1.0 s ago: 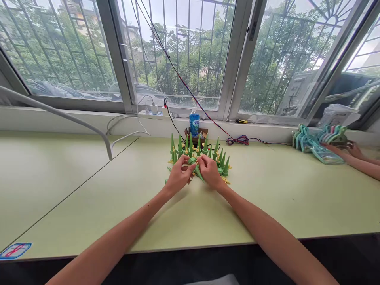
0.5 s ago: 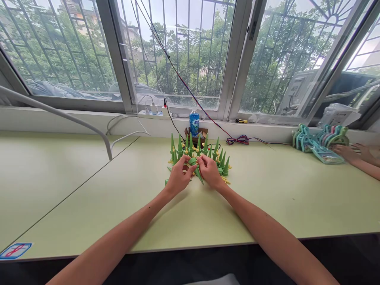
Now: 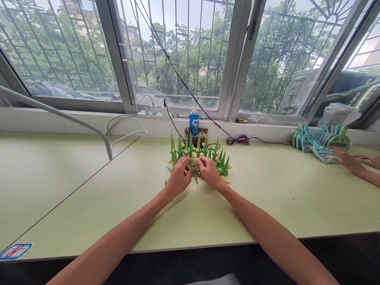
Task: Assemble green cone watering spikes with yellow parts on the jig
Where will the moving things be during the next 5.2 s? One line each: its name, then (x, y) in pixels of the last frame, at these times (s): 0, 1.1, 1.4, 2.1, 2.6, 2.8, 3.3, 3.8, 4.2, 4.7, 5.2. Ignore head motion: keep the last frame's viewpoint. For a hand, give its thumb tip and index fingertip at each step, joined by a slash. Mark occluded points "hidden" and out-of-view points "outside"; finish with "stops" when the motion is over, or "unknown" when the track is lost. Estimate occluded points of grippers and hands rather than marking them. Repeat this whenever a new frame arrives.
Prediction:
left hand: (195, 167)/(194, 165) (190, 156)/(193, 172) (192, 157)/(194, 172) (198, 163)/(195, 168) (198, 168)/(197, 164) (197, 169)/(197, 164) (196, 167)/(195, 162) (192, 158)/(192, 165) (194, 160)/(193, 164) (197, 163)/(192, 161) (198, 165)/(193, 161)

